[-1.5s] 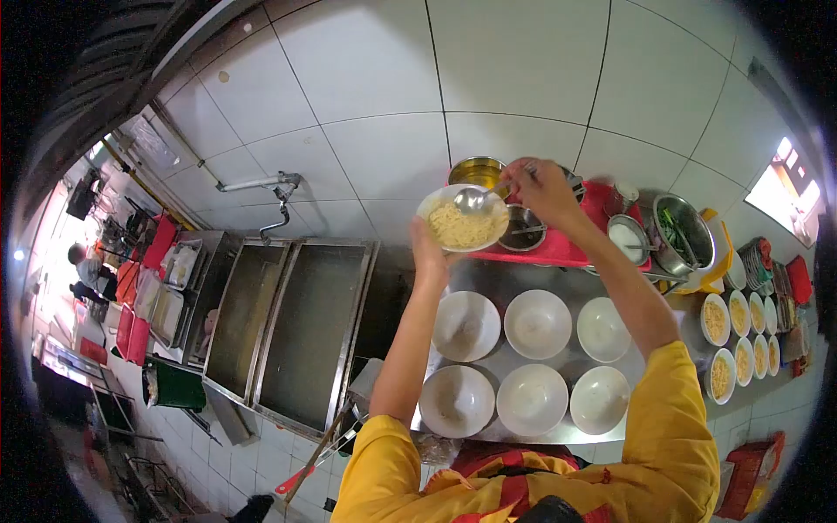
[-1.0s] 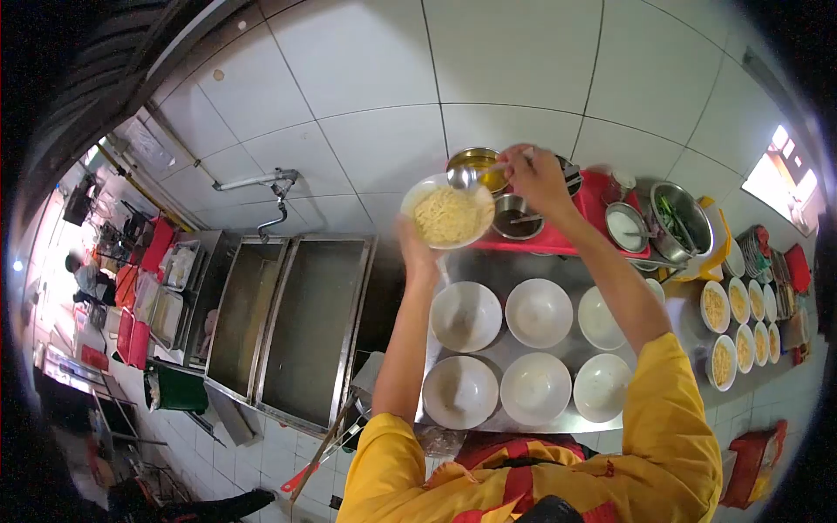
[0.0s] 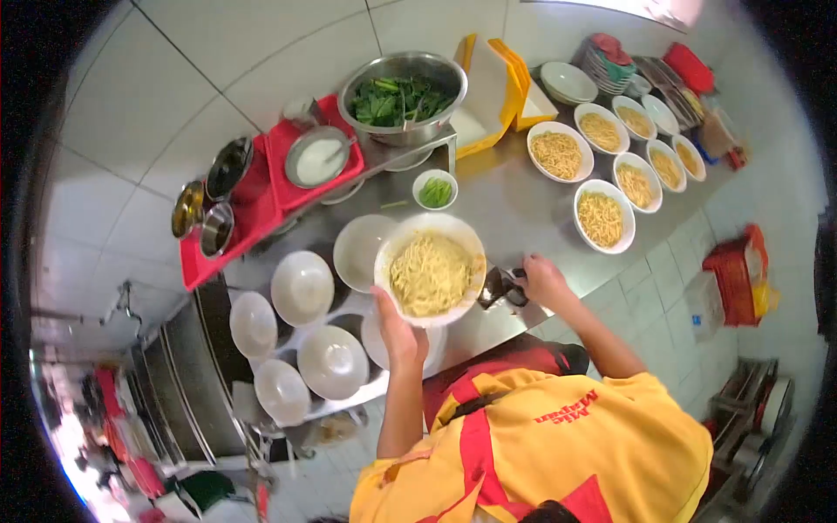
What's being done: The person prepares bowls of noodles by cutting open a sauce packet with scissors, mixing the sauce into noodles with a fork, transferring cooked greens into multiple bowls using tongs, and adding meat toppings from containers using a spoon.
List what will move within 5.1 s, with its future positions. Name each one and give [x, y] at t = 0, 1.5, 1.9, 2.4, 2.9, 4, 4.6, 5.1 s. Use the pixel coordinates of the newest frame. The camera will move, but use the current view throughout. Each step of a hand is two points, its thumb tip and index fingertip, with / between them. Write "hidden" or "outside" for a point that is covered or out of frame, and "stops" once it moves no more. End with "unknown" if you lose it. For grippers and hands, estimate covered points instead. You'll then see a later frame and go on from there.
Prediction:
white bowl of noodles: [430, 269] [469, 232] stops
black-handled scissors: [511, 282] [520, 257] [509, 262] [540, 320] [536, 322] [532, 266] stops
clear packet of dark sauce: [492, 288] [508, 305] [479, 323] [490, 320] [485, 323] [496, 279] [483, 240] [474, 242]
left hand: [374, 286]/[394, 265] [517, 311]/[501, 291] [485, 318]/[484, 304] [499, 316]/[487, 303] [495, 321]/[487, 309] [464, 290]/[479, 273] [441, 338]/[464, 332] [432, 346]/[455, 342]
right hand: [519, 277]/[525, 268] [517, 286]/[522, 268] [507, 305]/[516, 285] [543, 338]/[560, 336] [536, 340]/[555, 334] [481, 300]/[475, 286] [485, 233]/[496, 234] [460, 231]/[480, 226]

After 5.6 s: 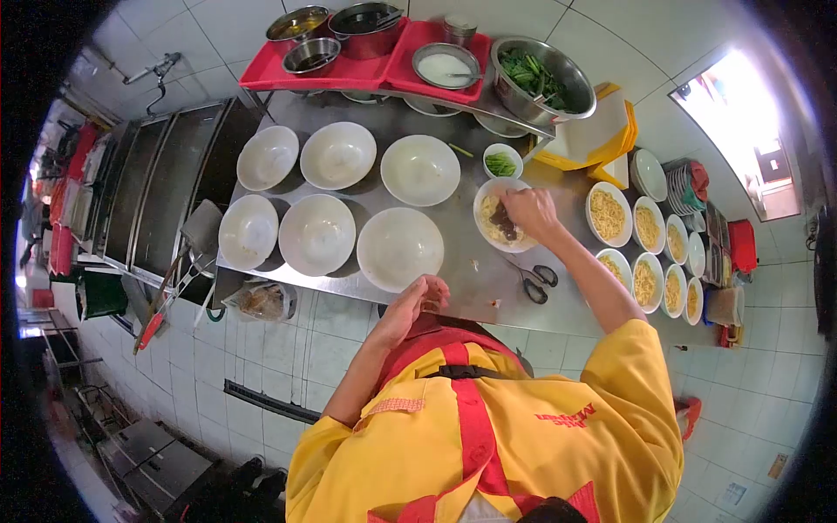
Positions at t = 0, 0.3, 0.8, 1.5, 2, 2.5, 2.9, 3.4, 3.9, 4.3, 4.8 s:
clear packet of dark sauce: [504, 213] [499, 204] [499, 198] [508, 201] [510, 201] [287, 321] hidden hidden hidden hidden hidden
metal fork: hidden hidden hidden hidden hidden hidden hidden hidden [399, 141] [529, 223] [563, 208]
left hand: [422, 278]/[443, 289] [414, 278]/[437, 291] [410, 283]/[433, 297] [413, 285]/[433, 300] [365, 294]/[391, 301] [288, 370]/[300, 366] [322, 403]/[333, 401] [298, 361]/[308, 364] [337, 379]/[345, 387] [322, 317]/[328, 323] [344, 340]/[349, 348]
right hand: [503, 199]/[513, 199] [503, 193]/[504, 187] [505, 192]/[505, 188] [506, 187]/[516, 198] [514, 189]/[521, 189] [276, 310]/[284, 322] [269, 333]/[271, 342] [411, 107]/[418, 101] [422, 155]/[423, 158] [538, 232]/[547, 230] [578, 210]/[587, 215]

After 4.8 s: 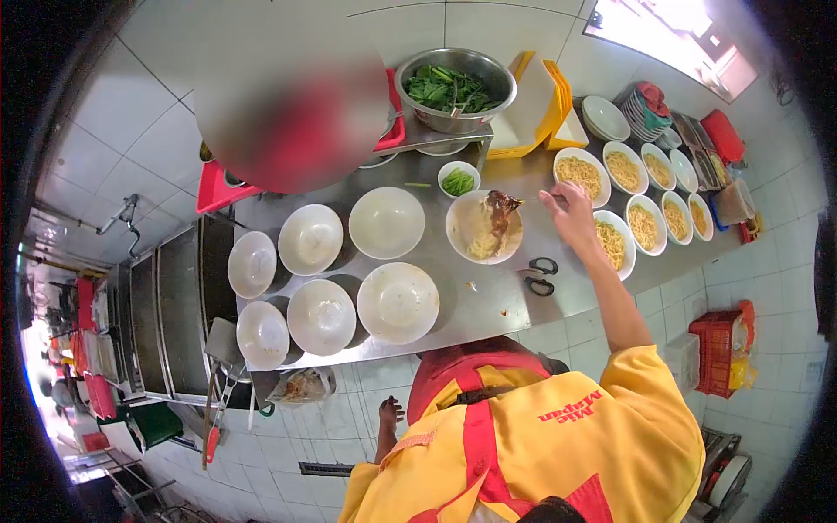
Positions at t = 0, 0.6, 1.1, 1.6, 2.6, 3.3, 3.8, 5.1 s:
metal fork: [526, 201] [524, 220] [508, 225] [505, 211] [522, 209] [523, 204] [520, 213] [532, 203]
right hand: [541, 197]/[552, 197] [538, 213]/[548, 212] [513, 219]/[517, 216] [512, 209]/[516, 206] [529, 206]/[535, 207] [536, 206]/[542, 210] [527, 209]/[534, 212] [545, 199]/[549, 195]

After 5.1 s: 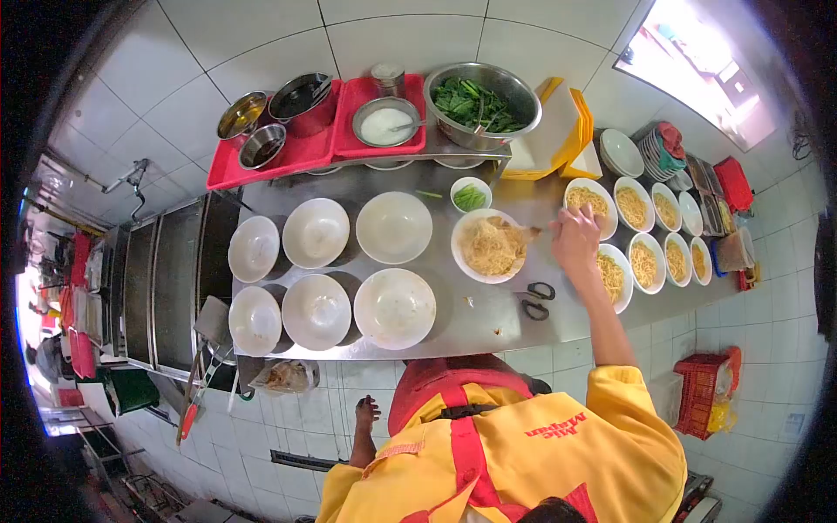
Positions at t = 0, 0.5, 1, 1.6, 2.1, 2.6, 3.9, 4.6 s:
metal fork: [540, 229] [525, 239] [507, 241] [528, 234] [546, 224] [534, 235] [520, 237] [524, 243]
right hand: [553, 227]/[557, 223] [535, 234]/[542, 240] [522, 233]/[525, 231] [537, 230]/[546, 232] [565, 226]/[569, 225] [544, 232]/[551, 244] [528, 232]/[535, 232] [531, 234]/[537, 238]

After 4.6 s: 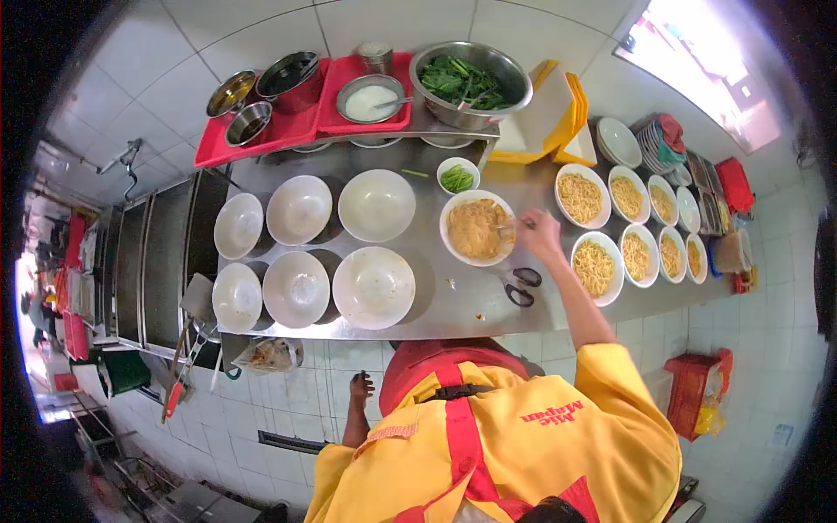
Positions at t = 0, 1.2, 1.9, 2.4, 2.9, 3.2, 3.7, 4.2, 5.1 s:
metal fork: [510, 226] [516, 222] [505, 225] [515, 219] [524, 216] [542, 214] [517, 230] [506, 232] [521, 215]
right hand: [518, 218]/[524, 222] [524, 221]/[530, 230] [516, 221]/[520, 221] [533, 217]/[537, 229] [537, 214]/[541, 224] [552, 210]/[559, 212] [525, 227]/[533, 237] [518, 226]/[523, 223] [531, 215]/[538, 227]

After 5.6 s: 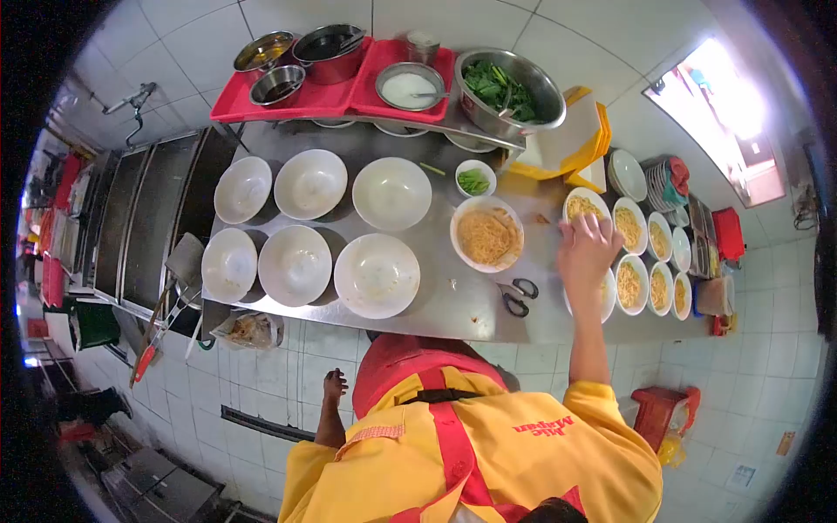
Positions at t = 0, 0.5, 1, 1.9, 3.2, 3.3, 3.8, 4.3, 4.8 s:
white bowl of noodles: [488, 234] [488, 234] [488, 234] [488, 234] [629, 377] [639, 390] [646, 403] [682, 384] [709, 348]
metal fork: [551, 222] [534, 232] [532, 232] [533, 228] [651, 423] [653, 424] [657, 421] [718, 389] [713, 372]
left hand: [336, 365]/[342, 372] [339, 365]/[344, 371] [335, 356]/[340, 362] [447, 255]/[457, 258] [631, 353]/[632, 356] [642, 368]/[642, 368] [657, 381]/[653, 377] [697, 361]/[692, 361] [716, 335]/[712, 330]
right hand: [565, 228]/[567, 228] [548, 234]/[552, 244] [536, 231]/[540, 239] [548, 220]/[550, 219] [638, 451]/[651, 438] [642, 452]/[654, 439] [660, 425]/[657, 429] [717, 400]/[720, 398] [714, 380]/[715, 381]

